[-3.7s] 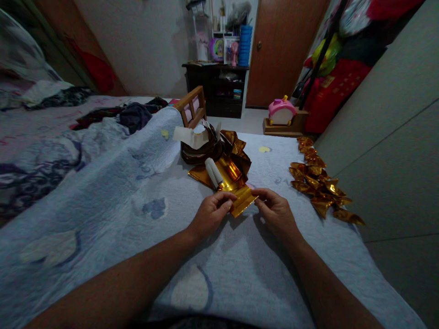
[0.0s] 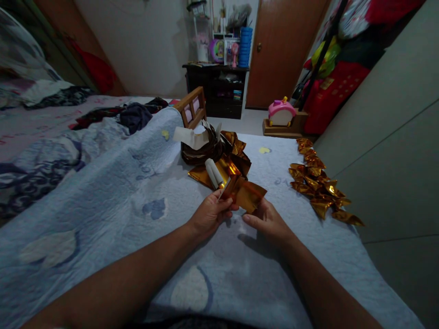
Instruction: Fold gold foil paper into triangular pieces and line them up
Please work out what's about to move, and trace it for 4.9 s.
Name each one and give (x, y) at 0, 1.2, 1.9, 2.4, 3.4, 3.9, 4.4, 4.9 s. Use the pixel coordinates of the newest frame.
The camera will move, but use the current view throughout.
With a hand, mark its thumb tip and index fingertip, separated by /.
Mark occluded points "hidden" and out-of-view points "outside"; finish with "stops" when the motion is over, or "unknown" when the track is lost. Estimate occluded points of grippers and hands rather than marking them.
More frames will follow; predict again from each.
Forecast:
gold foil sheet with white backing: (244, 195) (253, 203) (241, 213) (241, 217) (245, 217) (246, 212) stops
left hand: (238, 200)/(233, 195) (241, 200)/(243, 195) (239, 208)/(241, 187) (234, 211)/(243, 198) (243, 219)/(244, 215) (238, 214)/(240, 213) (235, 212)/(230, 208) (235, 213)/(229, 210)
right hand: (242, 217)/(238, 195) (255, 200)/(253, 201) (253, 223)/(245, 219) (255, 231)/(245, 223) (254, 217)/(254, 222) (257, 214)/(257, 216) (257, 211)/(260, 209) (256, 213)/(258, 214)

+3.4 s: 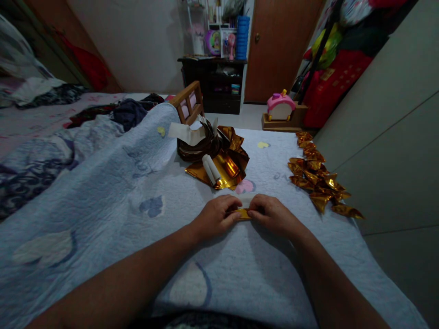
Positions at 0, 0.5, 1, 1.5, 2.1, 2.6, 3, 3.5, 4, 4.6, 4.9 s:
gold foil sheet with white backing: (244, 213) (244, 208) (243, 208) (242, 208) (243, 207) (243, 199) stops
left hand: (241, 214)/(242, 211) (237, 210)/(239, 209) (234, 208)/(229, 204) (234, 209)/(228, 206) (234, 208)/(227, 206) (239, 200)/(229, 190) (236, 196)/(232, 192) (236, 194)/(237, 191) (238, 197)/(239, 192) (237, 201)/(239, 196) (238, 200)/(239, 196)
right hand: (253, 212)/(252, 217) (256, 209)/(256, 211) (256, 207)/(258, 205) (255, 209)/(257, 209) (255, 206)/(257, 208) (254, 199)/(260, 200) (253, 199)/(259, 199) (249, 201)/(253, 199) (250, 200)/(253, 200) (248, 205)/(243, 197) (249, 202)/(244, 197)

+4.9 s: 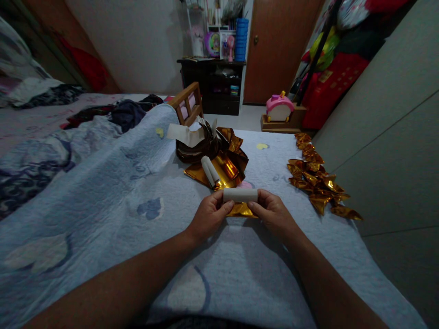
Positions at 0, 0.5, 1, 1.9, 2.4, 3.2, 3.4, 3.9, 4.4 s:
left hand: (237, 202)/(239, 198) (236, 204)/(237, 196) (235, 201)/(233, 195) (231, 202)/(230, 195) (231, 202)/(228, 192) (232, 201)/(230, 198) stops
right hand: (248, 204)/(244, 198) (250, 200)/(252, 194) (253, 200)/(251, 200) (250, 201)/(250, 200) stops

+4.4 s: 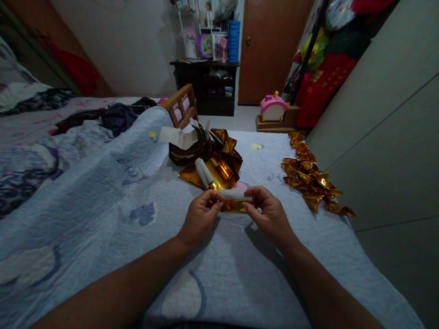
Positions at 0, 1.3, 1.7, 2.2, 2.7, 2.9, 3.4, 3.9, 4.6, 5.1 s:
gold foil sheet with white backing: (233, 200) (236, 204) (236, 201) (235, 207) (237, 207) (238, 204) (241, 205) (231, 209) (228, 209) (235, 209)
left hand: (223, 202)/(222, 202) (225, 206)/(231, 203) (227, 207)/(231, 198) (225, 212)/(234, 203) (226, 211)/(234, 204) (238, 218)/(244, 211) (238, 221)/(242, 215) (232, 226)/(234, 224) (225, 235)/(229, 230) (224, 236)/(227, 235)
right hand: (245, 204)/(244, 198) (246, 200)/(244, 196) (247, 201)/(240, 188) (247, 205)/(235, 197) (248, 206)/(236, 196) (248, 205)/(238, 194) (251, 203)/(244, 201) (246, 211)/(240, 214) (233, 214)/(235, 207) (247, 211)/(246, 187)

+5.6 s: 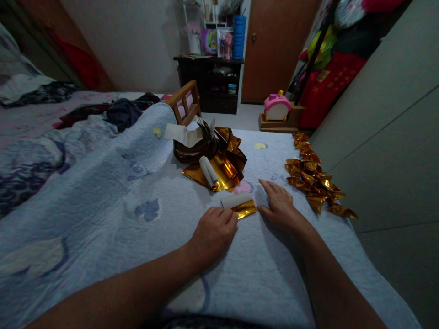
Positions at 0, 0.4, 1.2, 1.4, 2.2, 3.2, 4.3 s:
left hand: (234, 224)/(235, 221) (235, 222)/(237, 217) (230, 211)/(234, 210) (226, 208)/(231, 208) (228, 207)/(234, 206) (228, 208)/(237, 207) (228, 209)/(238, 209)
right hand: (260, 203)/(258, 181) (248, 215)/(243, 210) (251, 205)/(247, 206) (251, 205)/(245, 205) (251, 212)/(246, 211) (240, 213)/(237, 212) (242, 212)/(234, 213)

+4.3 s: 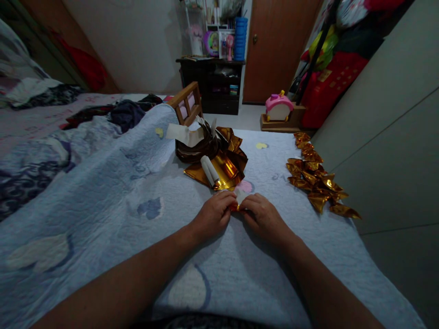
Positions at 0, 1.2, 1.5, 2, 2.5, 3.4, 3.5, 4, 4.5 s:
left hand: (230, 208)/(239, 208) (236, 212)/(238, 214) (236, 211)/(237, 215) (236, 216)/(237, 218) (238, 215)/(236, 218) (238, 212)/(234, 217) stops
right hand: (244, 211)/(235, 212) (243, 211)/(239, 214) (244, 211)/(244, 214) stops

